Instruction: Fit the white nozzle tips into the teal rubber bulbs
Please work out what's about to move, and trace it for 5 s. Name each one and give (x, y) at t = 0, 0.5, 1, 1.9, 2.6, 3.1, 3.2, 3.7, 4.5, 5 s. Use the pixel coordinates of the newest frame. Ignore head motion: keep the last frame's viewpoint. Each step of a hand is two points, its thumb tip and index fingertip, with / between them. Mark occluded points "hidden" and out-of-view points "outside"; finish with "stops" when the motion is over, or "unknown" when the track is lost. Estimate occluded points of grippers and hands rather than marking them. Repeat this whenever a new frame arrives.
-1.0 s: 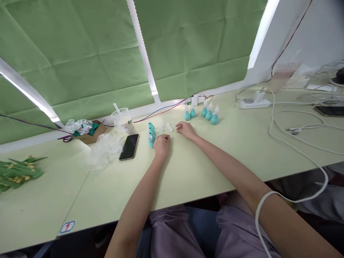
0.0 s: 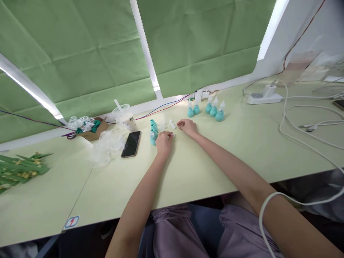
teal rubber bulb: (153, 140) (153, 140) (153, 140) (152, 134) (151, 135) (155, 131) (157, 131) (159, 132) (169, 136) (169, 138)
white nozzle tip: (174, 135) (173, 135) (169, 133) (178, 129) hidden hidden hidden hidden hidden hidden
translucent white plastic insert: (152, 134) (152, 134) hidden hidden hidden hidden hidden (161, 127) (168, 128) (169, 129)
left hand: (171, 136)/(173, 135) (171, 135)/(172, 134) (168, 132)/(169, 132) (154, 136)/(145, 127) (152, 133)/(147, 134) (157, 130)/(154, 128) (158, 130)/(156, 127) (161, 129)/(159, 127) (166, 129)/(171, 130) (168, 130)/(171, 132)
right hand: (180, 128)/(177, 126) (178, 125)/(176, 121) (170, 134)/(168, 132) (177, 126)/(178, 126) (176, 127)/(175, 129) (176, 130)/(175, 128) (176, 130)/(175, 128) (175, 129)/(173, 125) (169, 125)/(168, 126) (170, 127)/(170, 128)

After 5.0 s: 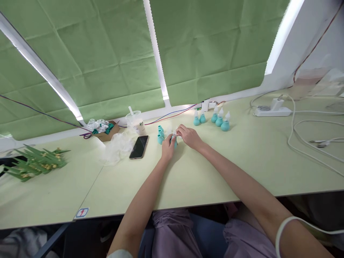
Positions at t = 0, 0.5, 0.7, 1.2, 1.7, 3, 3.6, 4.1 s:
teal rubber bulb: (175, 143) (175, 142) (175, 142) (176, 143) (175, 142) (163, 136) (168, 135) (174, 138)
translucent white plastic insert: (175, 135) (175, 134) (175, 134) (175, 134) (176, 134) (163, 129) (171, 130) (178, 133)
left hand: (174, 136)/(177, 138) (174, 135)/(178, 135) (173, 135)/(177, 135) (174, 134)/(178, 137) (176, 134)/(179, 138) (163, 131)/(166, 132) (171, 134)/(170, 131) (178, 137)/(176, 138)
right hand: (176, 133)/(177, 134) (179, 130)/(178, 132) (178, 130)/(177, 132) (177, 132)/(175, 133) (179, 134)/(177, 133) (176, 135)/(173, 135) (171, 128)/(170, 130) (176, 134)/(176, 132)

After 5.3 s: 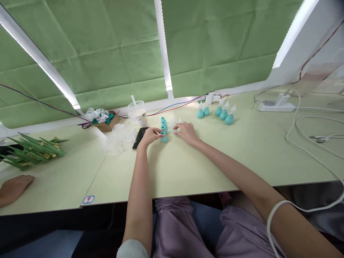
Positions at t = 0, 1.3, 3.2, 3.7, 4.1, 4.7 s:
teal rubber bulb: (230, 120) (230, 120) (218, 118) (212, 121) (199, 123) (189, 132)
white nozzle tip: (234, 109) (234, 109) (231, 113) (224, 115) (211, 118) (197, 125)
left hand: (166, 136)/(164, 134) (149, 124)/(153, 129) (215, 222)/(219, 218) (214, 231)/(212, 229) (224, 213)/(225, 207) (193, 132)/(190, 129)
right hand: (175, 132)/(174, 129) (210, 107)/(208, 104) (228, 113)/(235, 105) (221, 112)/(226, 111) (209, 116)/(212, 116) (195, 126)/(198, 126)

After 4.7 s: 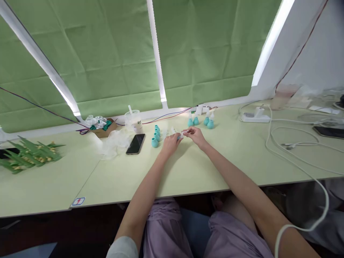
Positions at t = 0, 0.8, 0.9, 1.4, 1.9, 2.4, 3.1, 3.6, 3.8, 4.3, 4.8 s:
teal rubber bulb: (178, 139) (156, 137) (155, 137) (144, 131) (150, 132) stops
white nozzle tip: (184, 133) (185, 135) (185, 135) (185, 137) (183, 135) (183, 136) (182, 136) (179, 138) stops
translucent white plastic insert: hidden (154, 129) (152, 130) (140, 125) (147, 127) (149, 127) stops
left hand: (182, 139)/(180, 137) (158, 130)/(159, 130) (155, 130)/(155, 130) (142, 124)/(141, 126) (151, 127)/(150, 128) (152, 128)/(148, 123) (184, 138)/(184, 131) (178, 140)/(177, 130) (179, 140)/(176, 130) (179, 140)/(178, 133) (179, 140)/(178, 133)

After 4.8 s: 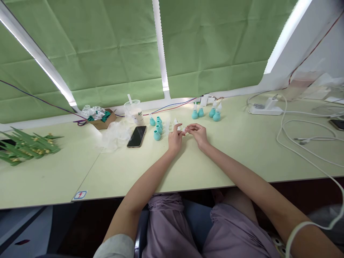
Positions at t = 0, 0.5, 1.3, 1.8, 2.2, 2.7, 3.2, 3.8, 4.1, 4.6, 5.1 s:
teal rubber bulb: (152, 122) (152, 122) (152, 122) (152, 122) (152, 122) (152, 122) (152, 122) (152, 122) (152, 122) (152, 123) (167, 121)
white nozzle tip: (184, 131) (185, 130) (171, 127) (172, 128) (173, 127) (180, 128) stops
translucent white plastic insert: (151, 116) (151, 116) (151, 116) (151, 116) (151, 116) (151, 116) (151, 116) (151, 116) (151, 116) (151, 118) (171, 116)
left hand: (183, 132)/(182, 125) (184, 132)/(183, 124) (169, 127)/(172, 129) (171, 130)/(173, 129) (171, 129)/(173, 129) (179, 127)/(180, 127) (179, 128)/(181, 129) (174, 123)/(174, 120) (142, 114)/(142, 110) (152, 120)/(151, 118) (169, 118)/(169, 119)
right hand: (185, 129)/(188, 127) (192, 123)/(192, 121) (193, 123)/(191, 123) (195, 124)/(192, 123) (189, 124)/(187, 123) (185, 127)/(184, 126) (185, 128)/(184, 127) (185, 128)/(184, 126) (187, 126)/(184, 124) (187, 126)/(184, 125) (185, 117)/(183, 115)

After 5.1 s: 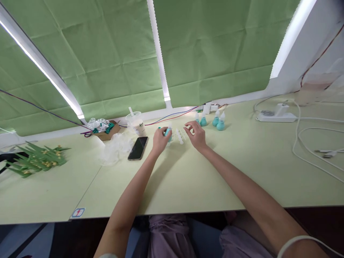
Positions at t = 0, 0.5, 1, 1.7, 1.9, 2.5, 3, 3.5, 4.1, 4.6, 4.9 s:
teal rubber bulb: (168, 133) (174, 141) (174, 141) (174, 138) (172, 138) (174, 140) (158, 132) (150, 134) (148, 137) stops
translucent white plastic insert: (171, 128) (178, 136) (178, 135) (178, 133) (177, 134) (179, 136) (182, 132) (173, 136) (176, 138) stops
left hand: (169, 130)/(170, 130) (177, 140)/(177, 143) (176, 140)/(176, 138) (177, 137)/(176, 135) (176, 137)/(175, 136) (176, 140)/(176, 137) (160, 130)/(161, 128) (151, 132)/(151, 132) (149, 134)/(148, 133) stops
right hand: (185, 129)/(183, 126) (178, 135)/(178, 136) (180, 132)/(180, 135) (178, 128)/(180, 130) (176, 133)/(177, 133) (180, 134)/(180, 136) (181, 132)/(183, 132) (173, 137)/(174, 138) (172, 140)/(176, 141) (174, 142)/(175, 142) (176, 142)/(176, 141)

